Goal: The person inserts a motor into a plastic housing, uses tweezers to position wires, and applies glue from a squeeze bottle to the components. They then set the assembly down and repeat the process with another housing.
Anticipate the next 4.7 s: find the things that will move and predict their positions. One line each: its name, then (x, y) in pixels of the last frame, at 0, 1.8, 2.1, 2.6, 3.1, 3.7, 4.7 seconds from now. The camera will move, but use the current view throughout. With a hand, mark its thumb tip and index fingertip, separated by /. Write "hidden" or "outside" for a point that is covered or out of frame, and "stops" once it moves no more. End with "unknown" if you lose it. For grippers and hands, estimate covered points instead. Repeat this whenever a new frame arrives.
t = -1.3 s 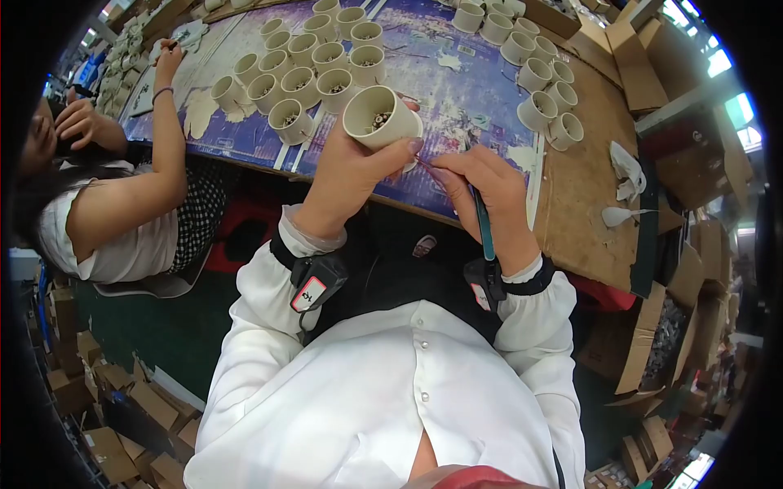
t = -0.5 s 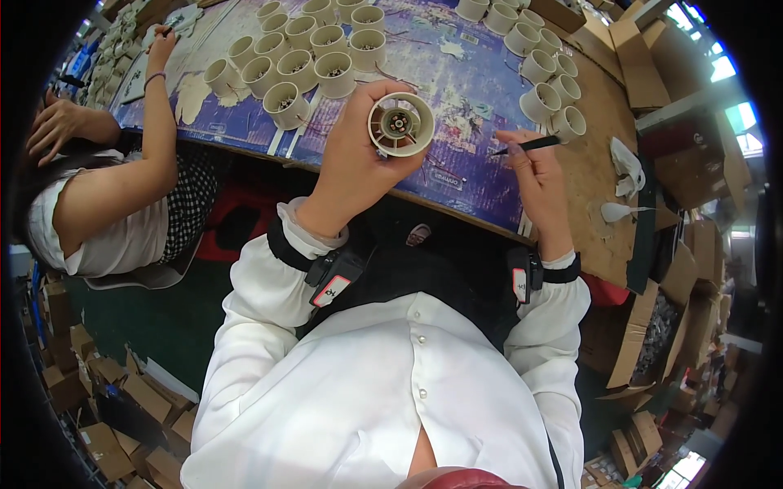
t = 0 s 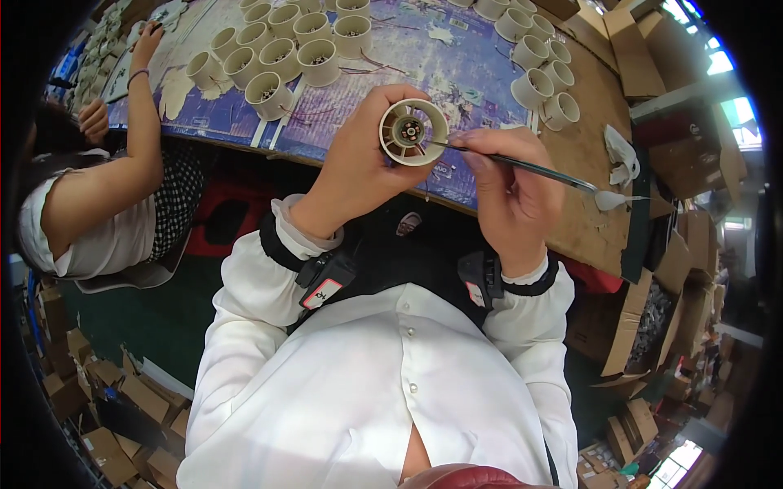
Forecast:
dark green tweezers: (520, 164) (500, 143) (487, 128) (478, 148) (504, 138) (496, 137) (497, 130)
left hand: (434, 162)/(421, 100) (430, 165)/(416, 106) (421, 153)/(410, 96) (423, 163)/(412, 110) (424, 152)/(419, 99) (427, 168)/(421, 110) (432, 162)/(413, 108)
right hand: (469, 149)/(470, 135) (454, 140)/(454, 130) (451, 130)/(449, 122) (440, 148)/(445, 140) (453, 136)/(459, 128) stops

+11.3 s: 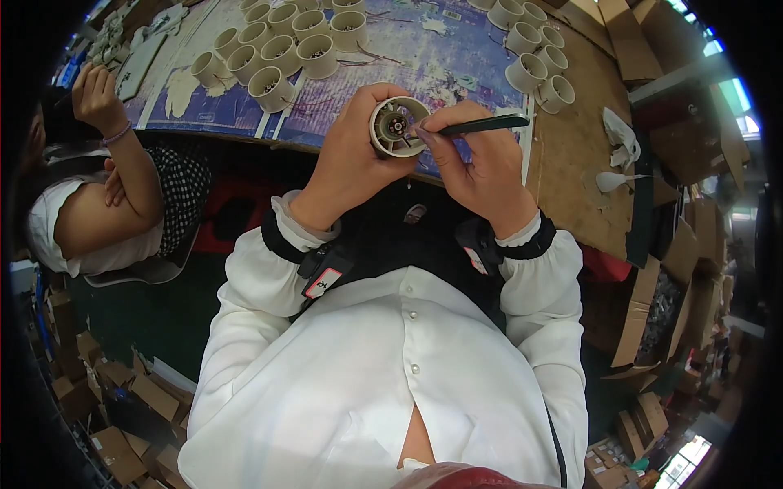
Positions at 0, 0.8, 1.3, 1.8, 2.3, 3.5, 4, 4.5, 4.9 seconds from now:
cream plastic motor housing: hidden (397, 132) (366, 67) (429, 132) (447, 98) (444, 108) stops
cream plastic motor housing: (526, 72) (526, 72) (526, 72) (526, 72) (526, 72) (526, 72) (518, 71) (527, 74) (419, 100)
cream plastic motor housing: hidden hidden (394, 101) (394, 101) (435, 69) stops
dark green tweezers: (471, 126) (467, 127) (579, 113) (503, 137) (562, 161) (565, 177) (536, 85) (553, 123) (503, 194)
right hand: (429, 132)/(430, 124) (426, 135)/(427, 127) (560, 113)/(549, 99) (492, 143)/(474, 149) (557, 157)/(538, 154) (557, 171)/(547, 159) (527, 77)/(534, 69) (526, 91)/(550, 93) (453, 140)/(471, 135)

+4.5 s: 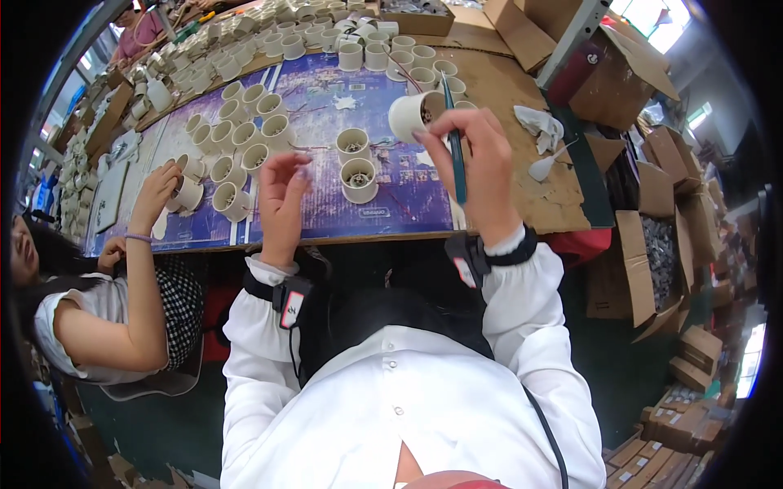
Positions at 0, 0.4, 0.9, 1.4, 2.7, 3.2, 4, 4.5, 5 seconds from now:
cream plastic motor housing: (416, 116) (343, 173) (339, 205) (339, 207) (350, 197) (347, 191) (355, 197) (343, 194) (346, 195)
dark green tweezers: (455, 144) (432, 220) (431, 194) (418, 184) (435, 195) (432, 192) (418, 200) (416, 195) (414, 195)
left hand: (301, 172)/(297, 155) (315, 164)/(339, 137) (303, 171)/(357, 172) (297, 176)/(358, 176) (326, 193)/(349, 170) (333, 189)/(346, 171) (352, 199)/(348, 169) (320, 190)/(341, 174) (321, 186)/(344, 175)
right hand: (425, 129)/(441, 122) (376, 195)/(388, 185) (393, 187)/(394, 172) (377, 195)/(389, 174) (398, 204)/(412, 186) (402, 192)/(404, 178) (391, 196)/(393, 192) (382, 203)/(388, 194) (384, 199)/(388, 194)

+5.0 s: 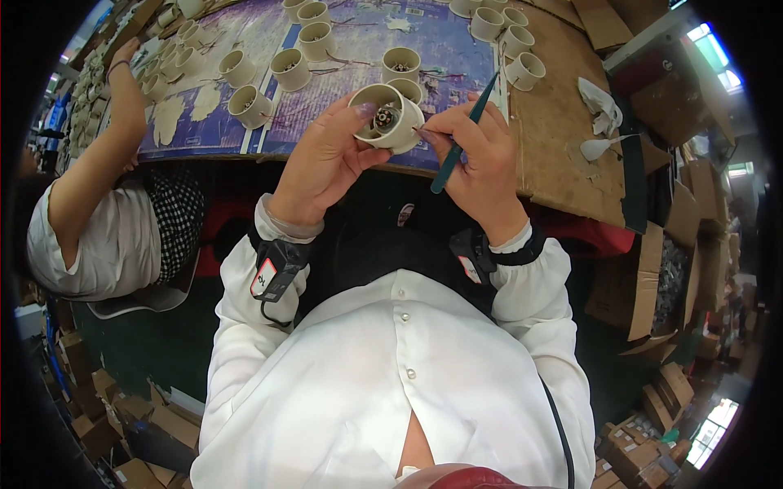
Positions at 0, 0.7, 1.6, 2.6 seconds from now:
cream plastic motor housing: (385, 117) (366, 105) (365, 120) (370, 128)
dark green tweezers: (465, 134) (450, 147) (523, 140) (434, 116)
left hand: (358, 101)/(387, 96) (385, 117)/(386, 80) (387, 138)/(368, 95) (388, 146)/(373, 105)
right hand: (429, 131)/(436, 126) (416, 137)/(418, 129) (505, 126)/(500, 123) (399, 126)/(400, 117)

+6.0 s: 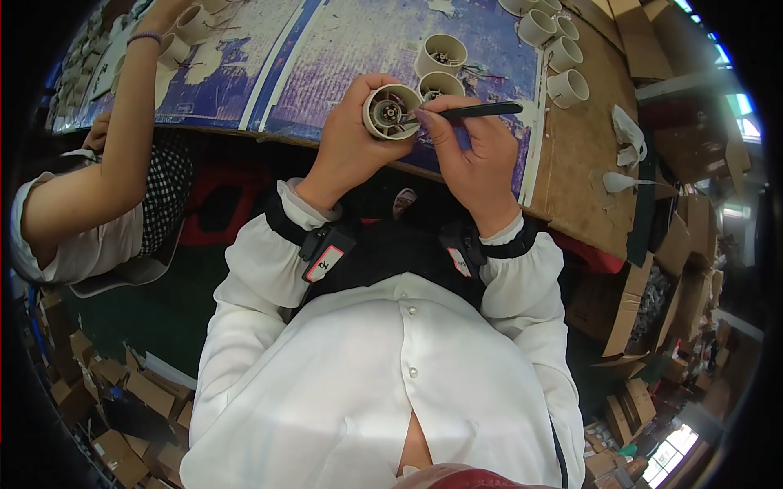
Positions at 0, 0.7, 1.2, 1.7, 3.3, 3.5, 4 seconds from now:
cream plastic motor housing: (393, 112) (392, 113) hidden hidden (395, 120) (401, 136) (430, 128)
dark green tweezers: (467, 111) (474, 117) (471, 118) (468, 119) (563, 114) (550, 110) (526, 95)

